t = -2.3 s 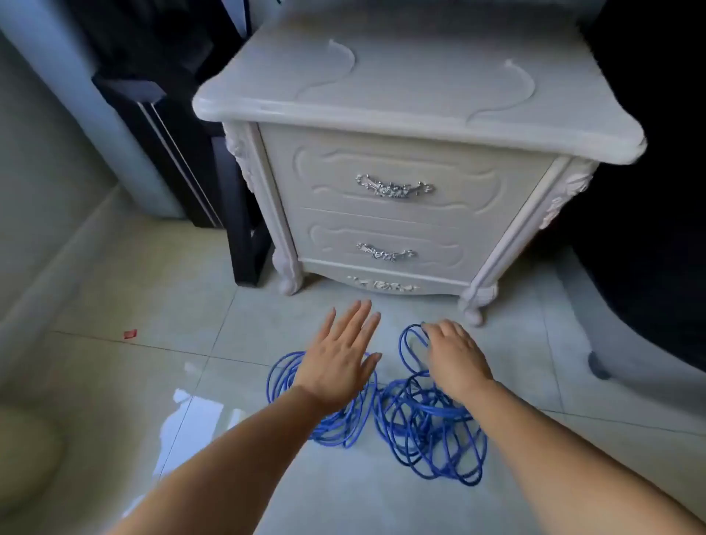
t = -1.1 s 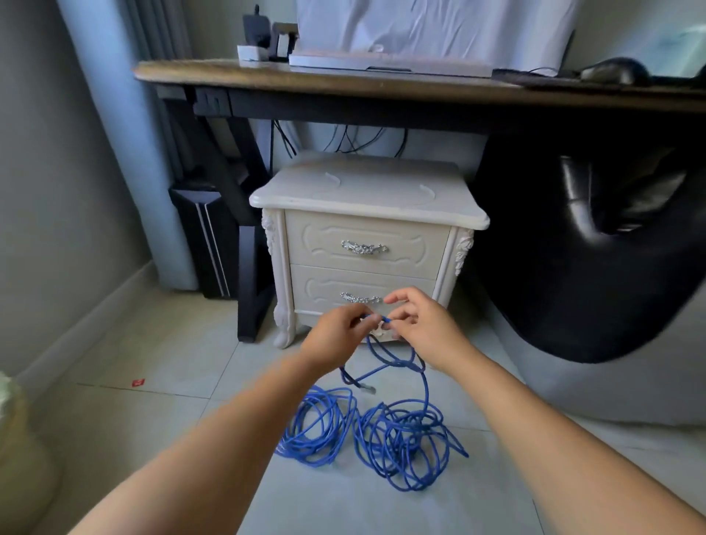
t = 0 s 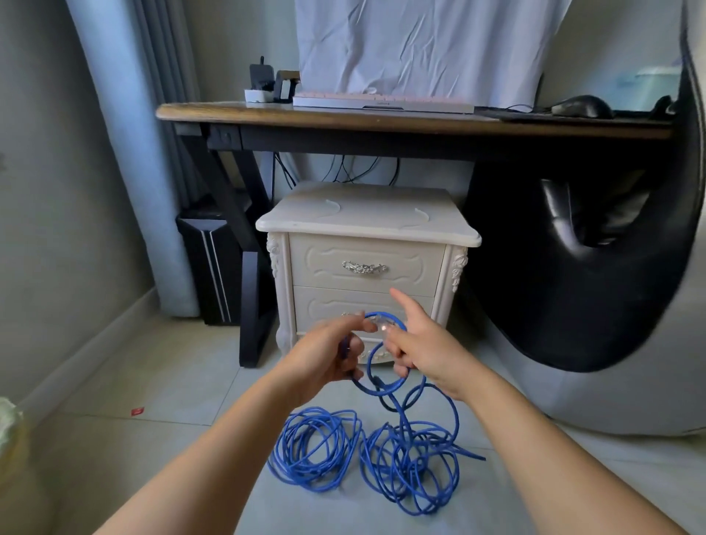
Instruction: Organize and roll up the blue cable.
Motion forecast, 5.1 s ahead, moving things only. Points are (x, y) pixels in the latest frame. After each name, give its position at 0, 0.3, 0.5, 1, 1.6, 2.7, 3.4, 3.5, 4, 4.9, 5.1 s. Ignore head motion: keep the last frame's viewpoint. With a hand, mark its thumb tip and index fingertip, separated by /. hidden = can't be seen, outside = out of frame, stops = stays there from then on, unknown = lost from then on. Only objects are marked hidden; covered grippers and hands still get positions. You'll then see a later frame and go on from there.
blue network cable: (402, 410) (389, 412) (374, 388) (384, 368) (387, 357) (377, 379) (357, 376) (361, 378) (357, 380) (367, 378) (372, 398)
left hand: (366, 317)/(376, 333) (372, 335)/(361, 351) (348, 310)/(351, 332) (329, 299)/(353, 321) (364, 329)/(378, 335) (344, 317)/(354, 316) (320, 309)/(335, 312) (322, 307)/(339, 310) (331, 306)/(343, 312) (332, 312)/(345, 321) (369, 314)/(356, 338)
right hand: (379, 329)/(383, 286) (363, 358)/(366, 282) (370, 358)/(359, 340) (399, 308)/(386, 318) (398, 304)/(388, 309) (374, 369)/(397, 303) (378, 339)/(372, 351) (376, 334)/(370, 347) (384, 310)/(382, 313) (383, 321)/(367, 322) (371, 326)/(357, 328)

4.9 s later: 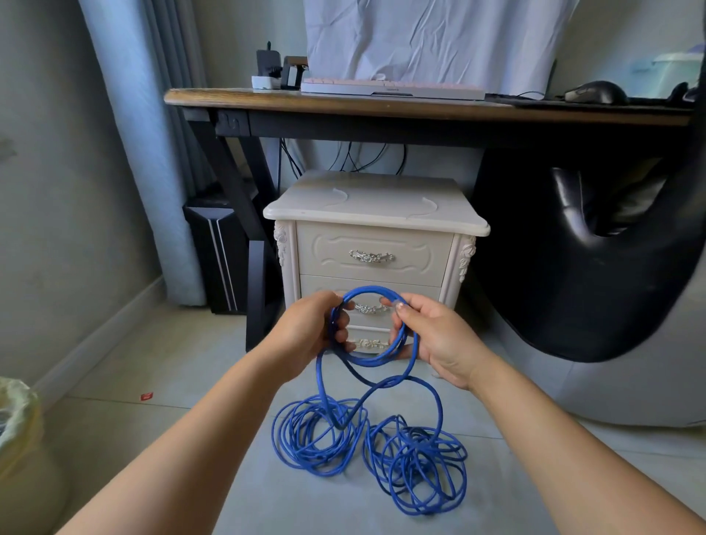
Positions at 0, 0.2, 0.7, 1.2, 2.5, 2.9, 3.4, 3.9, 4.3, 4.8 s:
blue network cable: (377, 362) (382, 382) (380, 369) (413, 339) (401, 384) (378, 380) (362, 320) (370, 342) (388, 349) (392, 372)
left hand: (342, 297)/(355, 306) (379, 299)/(366, 323) (367, 280)/(367, 302) (395, 369)/(388, 336) (386, 336)/(396, 303) (365, 295)/(368, 325) (302, 257)/(310, 281) (325, 273)/(336, 294) (339, 287)/(358, 300) (362, 282)/(368, 311)
right hand: (393, 306)/(377, 307) (381, 310)/(367, 313) (383, 323)/(377, 329) (426, 289)/(412, 287) (404, 325)/(401, 312) (385, 326)/(384, 299) (425, 361)/(418, 377) (399, 285)/(373, 291) (400, 282)/(379, 293) (387, 293)/(378, 310)

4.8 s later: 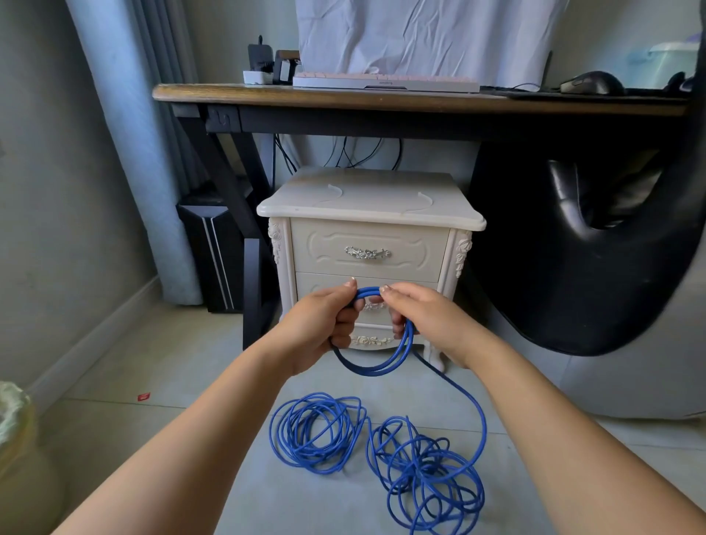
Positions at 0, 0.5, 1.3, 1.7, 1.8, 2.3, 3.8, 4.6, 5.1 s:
blue network cable: (386, 370) (395, 337) (377, 354) (377, 345) (380, 346) (401, 343) (373, 303) (379, 327) (381, 318)
left hand: (355, 279)/(361, 308) (347, 286)/(361, 290) (346, 263)/(356, 293) (337, 266)/(353, 288) (343, 263)/(362, 290) (382, 254)/(394, 286) (324, 250)/(343, 268) (356, 249)/(347, 276) (350, 250)/(357, 268)
right hand: (380, 290)/(372, 307) (408, 286)/(398, 299) (386, 291)/(367, 288) (397, 283)/(377, 297) (403, 277)/(383, 296) (413, 257)/(404, 280) (382, 261)/(375, 269) (380, 304)/(375, 303) (391, 267)/(383, 280)

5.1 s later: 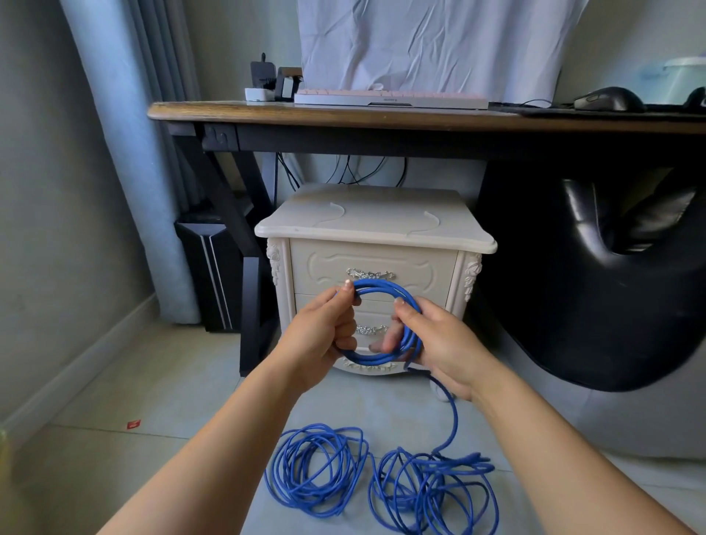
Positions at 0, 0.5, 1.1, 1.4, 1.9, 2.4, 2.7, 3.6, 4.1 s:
blue network cable: (384, 359) (383, 361) (381, 380) (375, 367) (387, 355) (387, 391) (385, 372) (380, 385) (376, 377)
left hand: (350, 282)/(357, 302) (354, 302)/(367, 298) (370, 285)/(367, 319) (341, 275)/(347, 304) (345, 284)/(357, 308) (374, 294)/(382, 329) (357, 284)/(351, 313) (360, 301)/(366, 326) (363, 284)/(354, 315)
right hand: (395, 301)/(387, 315) (406, 284)/(392, 307) (393, 286)/(375, 301) (385, 319)/(374, 334) (407, 289)/(388, 307) (387, 298)/(390, 329) (373, 313)/(373, 345) (384, 309)/(384, 327) (374, 334)/(372, 341)

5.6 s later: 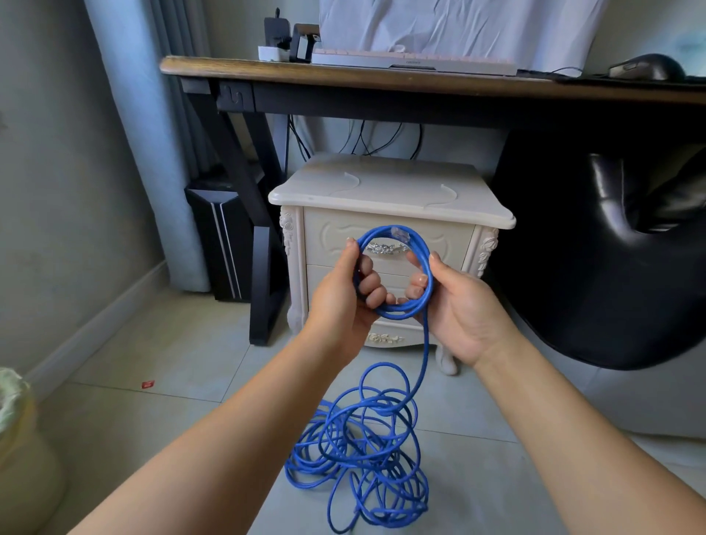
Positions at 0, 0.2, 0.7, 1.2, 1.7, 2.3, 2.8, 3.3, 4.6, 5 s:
blue network cable: (406, 312) (403, 336) (400, 356) (392, 334) (413, 321) (443, 323) (409, 374) (408, 366) (392, 339) (399, 332)
left hand: (357, 244)/(366, 271) (367, 248)/(377, 278) (403, 283)/(393, 302) (370, 254)/(366, 277) (390, 254)/(399, 264) (405, 378)/(393, 394) (386, 307)/(408, 313) (414, 314)/(426, 291) (368, 273)/(377, 276) (372, 275)/(383, 282)
right hand: (427, 255)/(403, 257) (415, 271)/(401, 279) (402, 283)/(389, 294) (403, 303)/(391, 297) (431, 261)/(421, 261) (470, 263)/(458, 264) (437, 317)/(424, 317) (431, 304)/(426, 299) (415, 285)/(404, 279) (408, 289)/(402, 293)

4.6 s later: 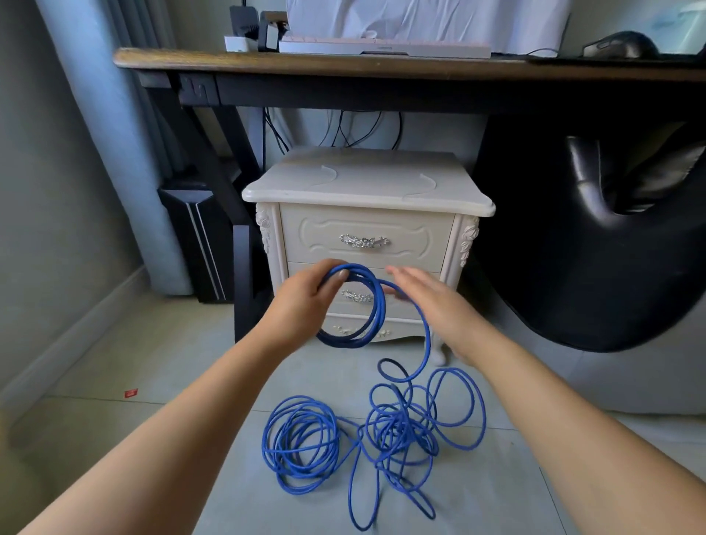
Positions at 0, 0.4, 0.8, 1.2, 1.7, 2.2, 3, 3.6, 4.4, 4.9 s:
blue network cable: (368, 335) (376, 329) (375, 351) (362, 342) (368, 330) (363, 372) (360, 314) (373, 378) (365, 319) (374, 340)
left hand: (341, 269)/(351, 272) (345, 271)/(357, 278) (359, 271)/(367, 297) (341, 245)/(339, 281) (327, 257)/(341, 286) (366, 285)/(354, 308) (311, 244)/(319, 274) (361, 263)/(368, 316) (308, 238)/(307, 278) (336, 241)/(352, 287)
right hand: (389, 279)/(379, 273) (383, 283)/(377, 288) (379, 282)/(373, 282) (378, 277)/(362, 282) (383, 279)/(380, 289) (354, 299)/(355, 253) (376, 265)/(358, 283) (366, 280)/(368, 310) (386, 262)/(376, 274) (391, 251)/(373, 271)

